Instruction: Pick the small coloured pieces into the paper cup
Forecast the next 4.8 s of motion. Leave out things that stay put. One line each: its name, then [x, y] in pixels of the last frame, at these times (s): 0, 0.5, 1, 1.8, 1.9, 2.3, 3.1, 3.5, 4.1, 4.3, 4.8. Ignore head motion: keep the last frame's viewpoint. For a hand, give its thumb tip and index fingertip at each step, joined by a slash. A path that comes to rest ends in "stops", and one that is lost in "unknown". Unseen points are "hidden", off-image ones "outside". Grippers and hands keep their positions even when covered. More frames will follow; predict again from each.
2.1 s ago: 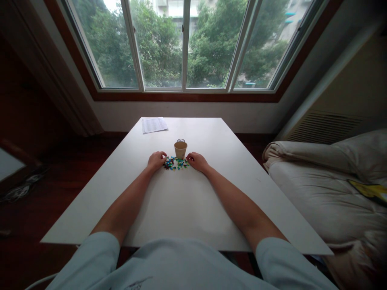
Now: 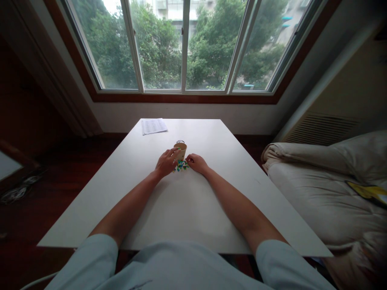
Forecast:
left hand: [177, 160]/[182, 151] [178, 161]/[182, 150] [177, 161]/[180, 148] [167, 161]/[166, 161] [167, 163]/[163, 164] [165, 171]/[161, 168] [170, 172]/[167, 170] [170, 170]/[167, 168] [171, 165]/[168, 165] [172, 165]/[172, 165] [173, 168]/[174, 167]
right hand: [189, 162]/[187, 162] [189, 161]/[187, 162] [189, 162]/[187, 162] [190, 160]/[187, 160] [188, 161]/[186, 161] [179, 171]/[176, 167] [183, 166]/[181, 165] [188, 158]/[188, 157] [191, 155]/[190, 155] [192, 154]/[190, 154] [193, 153]/[190, 152]

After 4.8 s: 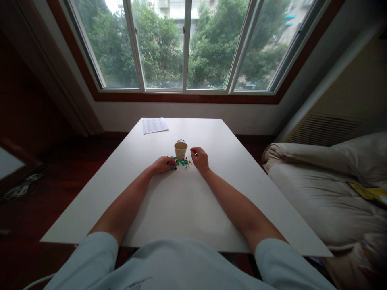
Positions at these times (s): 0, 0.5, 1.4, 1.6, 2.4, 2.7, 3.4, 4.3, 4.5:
left hand: [173, 167]/[175, 166] [171, 165]/[173, 165] [173, 168]/[174, 167] [174, 165]/[174, 164] [174, 161]/[174, 159] [172, 158]/[172, 157] [172, 152]/[172, 151] [177, 147]/[179, 144] [176, 148]/[179, 146]

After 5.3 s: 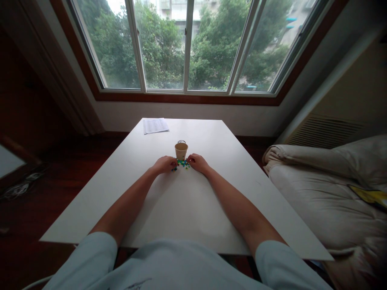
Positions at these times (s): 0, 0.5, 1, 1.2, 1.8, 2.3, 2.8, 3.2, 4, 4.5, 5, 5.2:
small red piece: hidden hidden hidden hidden hidden [188, 157] [194, 152] [195, 154] [185, 148] [184, 146] hidden hidden
right hand: [192, 162]/[188, 162] [191, 162]/[187, 161] [190, 162]/[186, 162] [190, 163]/[186, 162] [190, 162]/[187, 162] [190, 159]/[189, 160] [197, 151]/[199, 150] [197, 151]/[199, 150] [188, 148]/[188, 145] [187, 148]/[188, 145] [185, 146]/[185, 141] [196, 143]/[195, 140]

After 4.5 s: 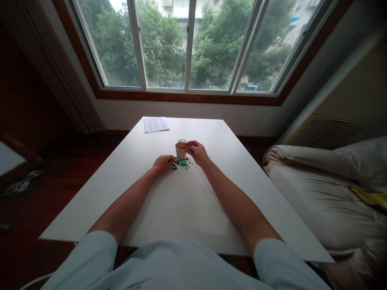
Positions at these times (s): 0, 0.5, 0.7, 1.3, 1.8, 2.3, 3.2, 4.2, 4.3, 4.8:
right hand: [188, 148]/[189, 145] [185, 145]/[185, 141] [197, 142]/[196, 139] [210, 156]/[209, 156] [195, 158]/[193, 159] [196, 159]/[195, 160] [197, 157]/[197, 158] [193, 158]/[192, 158] [193, 158]/[192, 158] [193, 153]/[191, 153]

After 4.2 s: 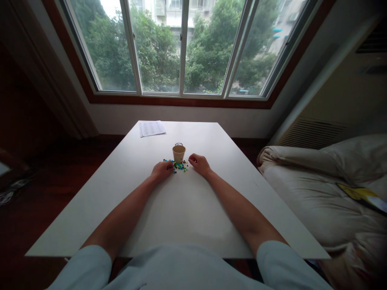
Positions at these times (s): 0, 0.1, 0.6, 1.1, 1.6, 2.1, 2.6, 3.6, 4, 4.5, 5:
small coloured piece: hidden hidden hidden hidden [174, 162] [172, 147] hidden hidden hidden hidden hidden
left hand: [173, 169]/[173, 168] [172, 168]/[173, 167] [172, 168]/[173, 167] [172, 167]/[172, 166] [173, 162]/[174, 163] [171, 147]/[172, 147] [166, 155]/[169, 153] [173, 162]/[175, 161] [171, 161]/[176, 154] [172, 163]/[178, 152] [176, 164]/[178, 157]
right hand: [190, 160]/[190, 161] [190, 160]/[190, 161] [190, 155]/[189, 156] [189, 151]/[185, 149] [187, 154]/[184, 147] [186, 155]/[182, 148] [185, 156]/[182, 149] [186, 155]/[188, 148] [191, 155]/[191, 149] [187, 158]/[184, 152] [185, 161]/[182, 154]

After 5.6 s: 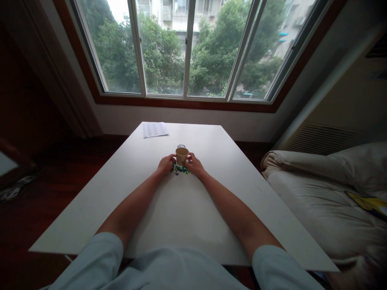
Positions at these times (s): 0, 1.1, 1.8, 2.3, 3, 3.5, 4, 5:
left hand: [171, 162]/[178, 157] [174, 162]/[174, 163] [174, 162]/[174, 163] [174, 162]/[174, 162] [174, 154]/[176, 154] [176, 155]/[180, 152] unknown
right hand: [185, 164]/[187, 155] [191, 162]/[189, 162] [190, 165]/[188, 164] [189, 166]/[187, 165] [192, 162]/[191, 161] [192, 162]/[191, 161] [192, 162]/[190, 161] [193, 151]/[192, 150]

